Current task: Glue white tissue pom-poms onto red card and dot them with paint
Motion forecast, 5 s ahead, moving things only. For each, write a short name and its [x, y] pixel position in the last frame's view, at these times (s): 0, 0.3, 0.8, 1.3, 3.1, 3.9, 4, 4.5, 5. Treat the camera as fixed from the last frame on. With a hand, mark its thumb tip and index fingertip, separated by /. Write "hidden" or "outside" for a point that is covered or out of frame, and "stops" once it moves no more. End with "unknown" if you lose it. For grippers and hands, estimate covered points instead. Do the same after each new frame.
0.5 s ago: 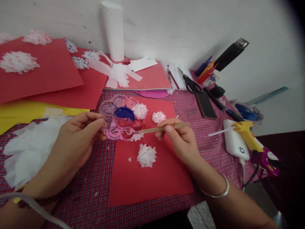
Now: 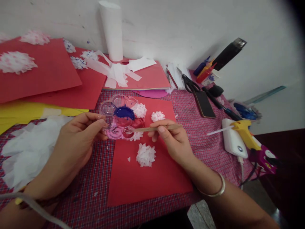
clear flower-shaped paint palette: [122, 117] [108, 108] [110, 109] [112, 110] [116, 113] [112, 111] [115, 113] [122, 117] [122, 118]
wooden craft stick: [155, 128] [168, 122] [162, 123] [159, 125] [166, 124] [167, 122] [170, 122] [160, 131] [166, 125]
left hand: [108, 121]/[103, 120] [93, 115]/[89, 113] [95, 116]/[91, 114] [96, 116]/[93, 115] [100, 119]/[98, 117] [96, 117]/[93, 115] [99, 119]/[97, 117] [108, 122]/[104, 120] [107, 122]/[104, 120]
right hand: [159, 126]/[152, 127] [171, 117]/[164, 120] [164, 119]/[157, 122] [161, 122]/[154, 123] [170, 118]/[162, 123] [168, 117]/[163, 121] [174, 116]/[166, 120] [159, 128]/[151, 131] [167, 121]/[160, 124]

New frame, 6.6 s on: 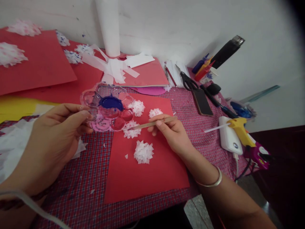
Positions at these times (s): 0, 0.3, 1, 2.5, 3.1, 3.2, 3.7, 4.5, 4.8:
clear flower-shaped paint palette: [108, 107] [114, 110] [120, 116] stops
wooden craft stick: [153, 123] [169, 118] [161, 122] [158, 129] [167, 121] [164, 123] [172, 118] [168, 124] [164, 125]
left hand: [92, 113]/[88, 110] [98, 116]/[95, 114] [105, 120]/[103, 117] [103, 119]/[101, 117] [107, 120]/[104, 118] [107, 121]/[104, 118] [103, 119]/[101, 117] stops
right hand: [157, 120]/[151, 122] [175, 112]/[167, 116] [161, 117]/[155, 123] [154, 124]/[153, 131] [163, 118]/[158, 123] [160, 119]/[155, 124] [169, 112]/[166, 119] [164, 114]/[162, 126] [161, 117]/[158, 128]

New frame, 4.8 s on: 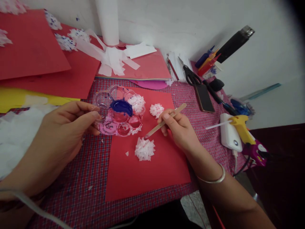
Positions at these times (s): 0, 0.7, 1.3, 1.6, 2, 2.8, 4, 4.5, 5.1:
clear flower-shaped paint palette: [120, 111] [122, 114] [123, 113] [123, 114] [123, 114] stops
wooden craft stick: [166, 121] [161, 119] [171, 118] [168, 120] [168, 122] [161, 119] [163, 130] [170, 118] [161, 128]
left hand: [102, 114]/[98, 111] [104, 116]/[102, 113] [105, 116]/[103, 113] [104, 116]/[102, 114] [105, 116]/[103, 114] [106, 117]/[104, 116] stops
right hand: [163, 112]/[159, 124] [163, 112]/[157, 120] [168, 108]/[164, 122] [166, 111]/[163, 124] [163, 112]/[161, 126] [160, 113]/[155, 122] [157, 127]/[155, 138] [166, 115]/[160, 122] [157, 124]/[155, 134]

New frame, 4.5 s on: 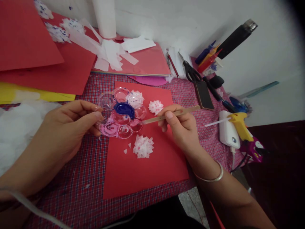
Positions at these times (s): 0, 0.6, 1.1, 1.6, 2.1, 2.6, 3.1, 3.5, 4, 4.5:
wooden craft stick: [170, 115] [160, 125] [161, 126] [162, 125] [166, 125] [160, 130] [167, 118] [163, 116] [163, 125] [168, 121]
right hand: [165, 112]/[159, 119] [156, 120]/[154, 131] [154, 123]/[152, 134] [156, 123]/[156, 134] [159, 123]/[162, 136] [154, 127]/[157, 138] [161, 115]/[156, 123] [160, 111]/[155, 118] [156, 124]/[158, 134] [161, 120]/[161, 132]

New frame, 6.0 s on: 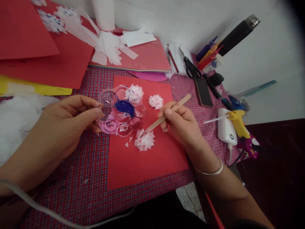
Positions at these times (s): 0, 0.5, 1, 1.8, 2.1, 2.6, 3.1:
wooden craft stick: [166, 115] [161, 123] [162, 121] [161, 114] [168, 113] [167, 116] [166, 117]
right hand: [163, 110]/[157, 120] [154, 121]/[155, 132] [157, 117]/[157, 128] [157, 112]/[152, 118] [163, 109]/[159, 119] [161, 113]/[162, 125] [160, 114]/[161, 126]

